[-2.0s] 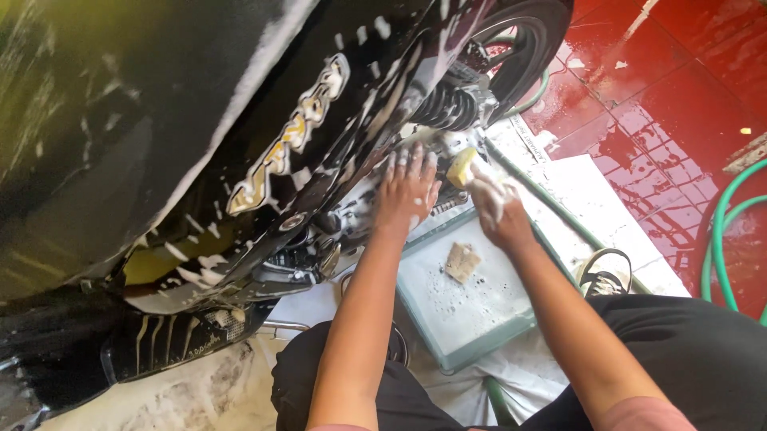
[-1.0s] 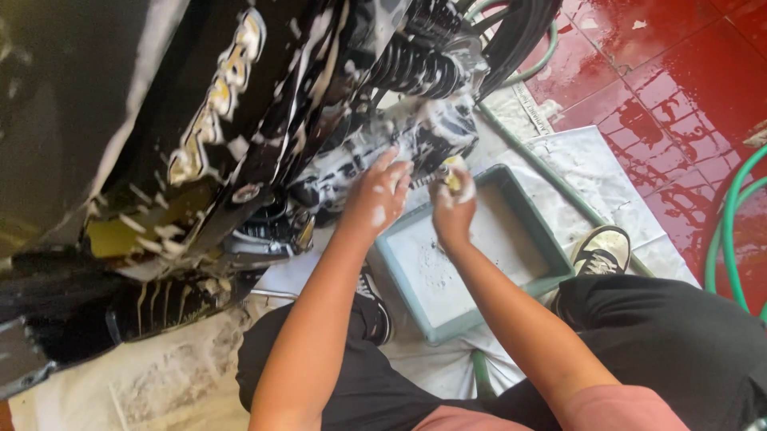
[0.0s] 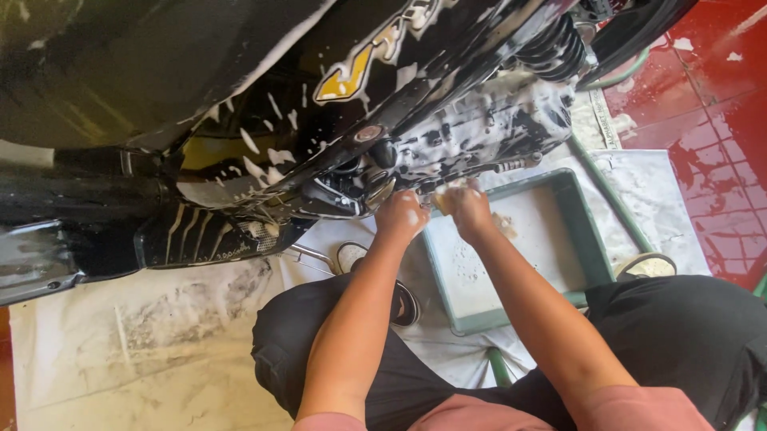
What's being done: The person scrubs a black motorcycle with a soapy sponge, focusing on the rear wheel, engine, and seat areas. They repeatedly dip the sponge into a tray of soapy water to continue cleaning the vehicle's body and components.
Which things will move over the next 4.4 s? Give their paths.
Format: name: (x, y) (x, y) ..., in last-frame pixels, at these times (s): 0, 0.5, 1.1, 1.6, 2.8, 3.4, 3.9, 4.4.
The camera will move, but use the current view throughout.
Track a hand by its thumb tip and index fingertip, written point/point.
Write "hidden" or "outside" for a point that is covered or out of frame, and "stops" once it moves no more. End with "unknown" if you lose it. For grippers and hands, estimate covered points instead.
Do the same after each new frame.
yellow sponge: (445, 201) (495, 170) (503, 182) (562, 186) (537, 181) (570, 186) (562, 212) (533, 233)
left hand: (421, 207)/(418, 208) (432, 200)/(422, 192) (492, 180)/(496, 156) (532, 178)/(520, 188) (502, 175)/(504, 173) (550, 181)/(528, 137) (523, 177)/(535, 153) (536, 186)/(539, 143)
right hand: (453, 199)/(451, 193) (488, 182)/(497, 167) (518, 168)/(528, 164) (573, 183)/(577, 183) (554, 165)/(537, 166) (580, 184)/(570, 180) (549, 211)/(557, 206) (530, 239)/(538, 240)

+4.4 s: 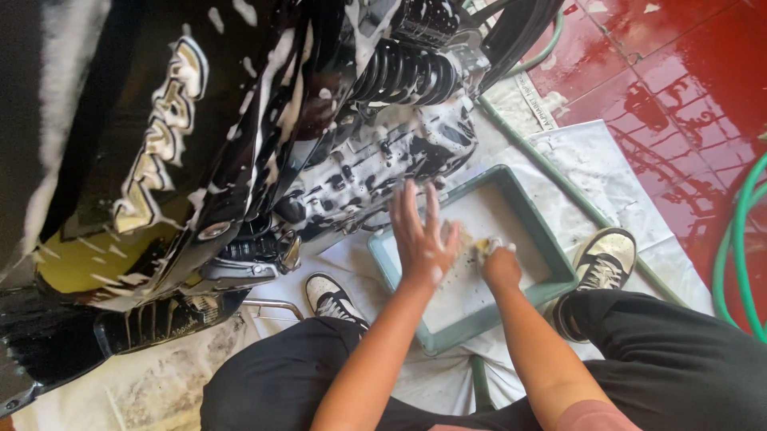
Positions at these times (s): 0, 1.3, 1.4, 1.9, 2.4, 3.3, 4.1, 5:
yellow sponge: (484, 249) (423, 248) (400, 254) (347, 267) (268, 283) (220, 284) (141, 248) (304, 106)
left hand: (453, 221)/(437, 186) (347, 264)/(342, 250) (335, 279)/(329, 265) (254, 328)/(247, 307) (269, 300)/(277, 287) (249, 313)/(251, 294) (169, 300)/(163, 297) (182, 285)/(158, 275)
right hand: (481, 256)/(491, 254) (420, 253)/(435, 234) (396, 262)/(411, 243) (336, 273)/(352, 252) (273, 294)/(262, 292) (239, 296)/(233, 295) (154, 259)/(121, 254) (291, 110)/(295, 105)

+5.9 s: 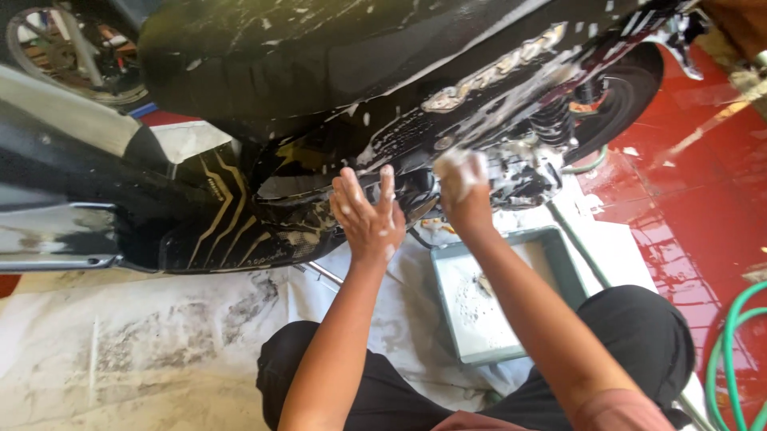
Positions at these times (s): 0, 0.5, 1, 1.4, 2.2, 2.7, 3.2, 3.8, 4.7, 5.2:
yellow sponge: (457, 170) (436, 177) (463, 151) (459, 150) (460, 148) (532, 272) (525, 315) (543, 326) (553, 323) (513, 337)
tan sponge: (485, 284) (485, 284) (485, 284) (485, 284) (485, 284) (485, 284) (485, 284) (521, 296) (513, 318) (488, 325)
left hand: (391, 195)/(391, 165) (383, 190)/(388, 166) (390, 197)/(387, 181) (365, 195)/(365, 193) (396, 192)/(395, 184) (514, 275)/(510, 257) (494, 327)/(480, 310) (511, 334)/(499, 308) (494, 326)/(482, 316) (473, 321)/(463, 310)
right hand: (467, 155)/(463, 152) (437, 169)/(456, 158) (448, 150)/(457, 144) (443, 151)/(447, 153) (450, 156)/(453, 135) (534, 261)/(534, 258) (520, 316)/(525, 306) (527, 328)/(536, 326) (540, 331)/(550, 331) (508, 342)/(514, 330)

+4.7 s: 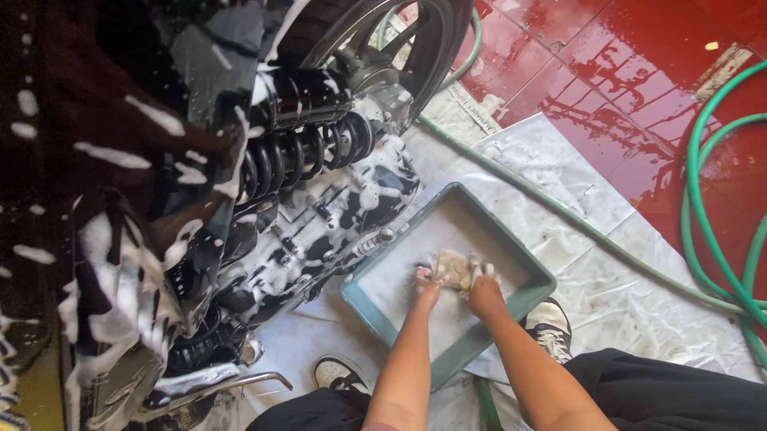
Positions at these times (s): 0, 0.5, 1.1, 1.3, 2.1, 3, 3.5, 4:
yellow sponge: (472, 277) (447, 320) (320, 324) (241, 327) stops
tan sponge: (451, 269) (426, 295) (404, 330) (411, 348) (200, 350) outside (52, 75) hidden
left hand: (447, 275)/(432, 270) (418, 289)/(409, 277) (424, 343)/(399, 313) (416, 373)/(391, 340) (212, 426)/outside outside outside outside
right hand: (461, 295)/(474, 284) (458, 295)/(462, 275) (410, 296)/(414, 290) (397, 320)/(407, 317) (210, 359)/(239, 381) outside (81, 91)/(59, 48) outside

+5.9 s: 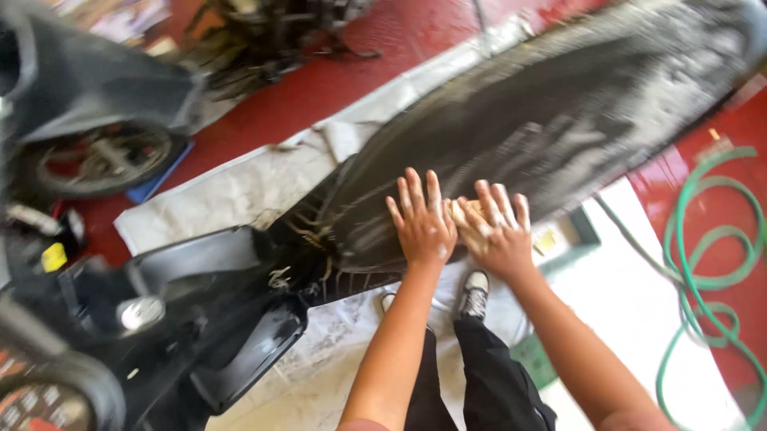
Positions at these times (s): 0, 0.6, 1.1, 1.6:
tan sponge: (473, 224) (618, 125) (567, 103) (417, 142)
left hand: (449, 206)/(429, 175) (503, 173)/(492, 135) (481, 171)/(464, 144) (364, 195)/(347, 175)
right hand: (473, 222)/(476, 198) (592, 134)/(617, 95) (577, 109)/(573, 89) (399, 157)/(407, 127)

